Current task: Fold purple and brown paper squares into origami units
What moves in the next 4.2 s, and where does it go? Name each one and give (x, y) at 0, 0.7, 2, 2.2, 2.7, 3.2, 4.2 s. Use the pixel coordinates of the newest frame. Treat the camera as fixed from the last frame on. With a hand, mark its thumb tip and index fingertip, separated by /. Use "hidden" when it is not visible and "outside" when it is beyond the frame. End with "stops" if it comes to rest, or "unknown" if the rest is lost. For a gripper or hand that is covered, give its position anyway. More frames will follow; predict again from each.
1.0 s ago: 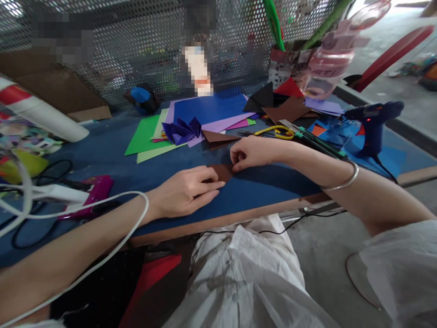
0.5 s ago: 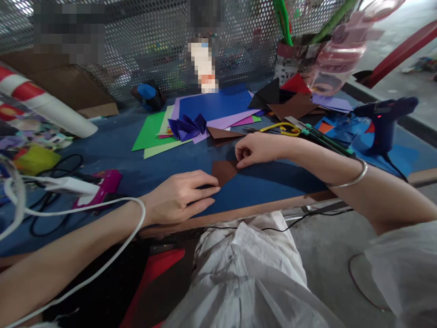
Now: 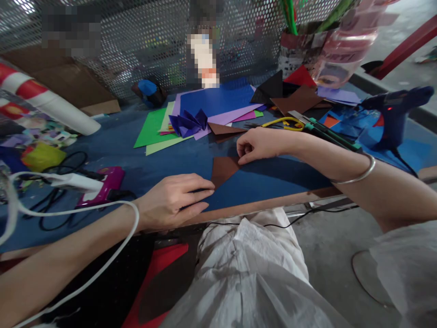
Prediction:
brown origami paper square: (223, 169) (223, 170) (210, 165) (210, 152) (203, 147) (204, 148) (210, 173)
left hand: (206, 201)/(216, 195) (200, 211)/(212, 201) (207, 145)/(216, 146) (206, 151)/(222, 146) (193, 135)/(204, 132) (196, 140)/(209, 137) (205, 188)/(207, 183)
right hand: (241, 162)/(242, 160) (241, 163)/(243, 161) (225, 160)/(223, 159) (222, 151)/(223, 156) (227, 147)/(224, 156) (225, 155)/(214, 155) (225, 184)/(223, 181)

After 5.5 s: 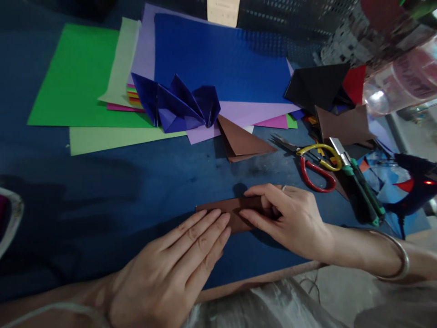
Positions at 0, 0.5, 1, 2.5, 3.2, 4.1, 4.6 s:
brown origami paper square: (232, 214) (233, 214) (234, 214) (232, 212) (231, 212) (236, 215) (239, 220)
left hand: (203, 264)/(230, 235) (200, 264)/(228, 234) (211, 258)/(230, 230) (230, 265)/(233, 229) (229, 269)/(230, 230) (227, 273)/(231, 233) (228, 274)/(231, 235)
right hand: (243, 208)/(247, 197) (243, 204)/(247, 194) (243, 203)/(245, 187) (238, 214)/(250, 194) (235, 225)/(239, 213) (259, 215)/(245, 199) (281, 212)/(260, 208)

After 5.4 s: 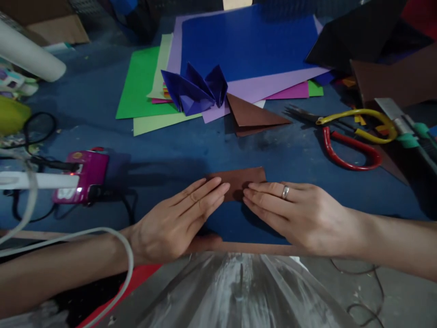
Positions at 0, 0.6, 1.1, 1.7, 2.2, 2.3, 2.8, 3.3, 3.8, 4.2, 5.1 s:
brown origami paper square: (235, 183) (234, 186) (236, 182) (237, 183) (235, 185) (234, 186) (233, 187) (234, 182) (236, 183) (236, 183) (227, 189)
left hand: (221, 234)/(223, 200) (199, 229)/(208, 203) (230, 205)/(241, 200) (219, 212)/(230, 208) (203, 212)/(227, 212) (201, 213)/(222, 212) (190, 214)/(205, 211) (223, 216)/(233, 200) (220, 215)/(231, 200) (219, 216)/(231, 202) (196, 183)/(224, 165)
right hand: (265, 214)/(248, 208) (266, 215)/(247, 207) (262, 215)/(250, 209) (262, 214)/(251, 210) (262, 213)/(248, 207) (263, 215)/(248, 207) (262, 213)/(248, 209) (259, 214)/(243, 204) (266, 214)/(262, 212) (269, 209)/(274, 214) (252, 191)/(238, 174)

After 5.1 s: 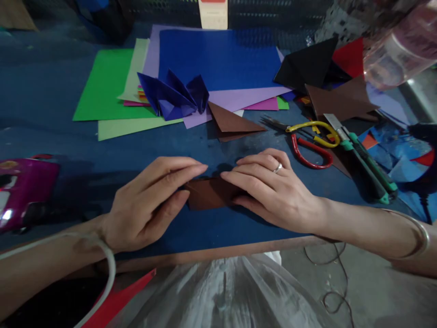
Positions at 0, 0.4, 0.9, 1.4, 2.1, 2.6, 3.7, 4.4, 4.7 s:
brown origami paper square: (213, 192) (218, 222) (233, 226) (236, 225) (224, 214) (221, 214) (222, 194) stops
left hand: (180, 188)/(209, 167) (198, 202)/(220, 177) (213, 230)/(234, 218) (222, 242)/(231, 219) (196, 232)/(206, 218) (187, 247)/(205, 234) (203, 236)/(226, 218) (187, 238)/(224, 223) (195, 239)/(224, 220)
right hand: (237, 193)/(224, 176) (243, 205)/(235, 212) (241, 207)/(243, 214) (245, 208)/(245, 215) (253, 209)/(244, 207) (245, 219)/(244, 217) (229, 190)/(232, 186) (227, 186)/(234, 184) (227, 185)/(234, 183)

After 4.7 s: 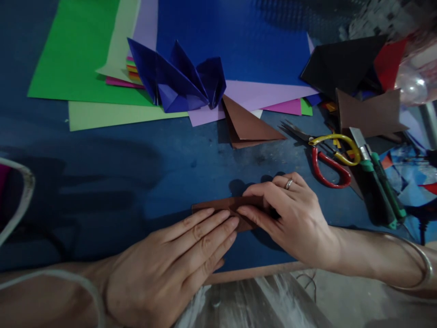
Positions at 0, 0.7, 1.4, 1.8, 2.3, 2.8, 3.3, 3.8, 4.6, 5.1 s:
brown origami paper square: (232, 210) (232, 210) (232, 212) (232, 212) (233, 213) (232, 210) (228, 214) (226, 218) (226, 210) (228, 211)
left hand: (201, 263)/(234, 241) (210, 262)/(235, 237) (208, 260)/(235, 234) (211, 261)/(235, 234) (216, 257)/(236, 232) (221, 258)/(236, 232) (201, 260)/(221, 238) (183, 276)/(206, 247) (216, 272)/(230, 240) (211, 273)/(228, 239)
right hand: (241, 203)/(247, 199) (239, 204)/(252, 196) (240, 201)/(250, 196) (242, 199)/(250, 197) (245, 196)/(250, 196) (238, 222)/(244, 222) (240, 221)/(248, 225) (240, 219)/(249, 226) (238, 222)/(245, 224) (240, 222)/(250, 229)

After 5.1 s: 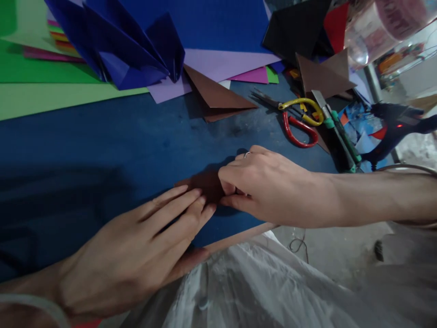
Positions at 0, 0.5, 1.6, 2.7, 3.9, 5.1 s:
left hand: (203, 242)/(216, 209) (202, 238)/(216, 208) (200, 240)/(213, 209) (213, 210)/(194, 241) (226, 201)/(204, 243) (193, 222)/(159, 274)
right hand: (226, 194)/(236, 197) (244, 189)/(253, 188) (233, 186)/(237, 193) (235, 187)/(238, 194) (236, 188)/(241, 194) (234, 192)/(237, 195)

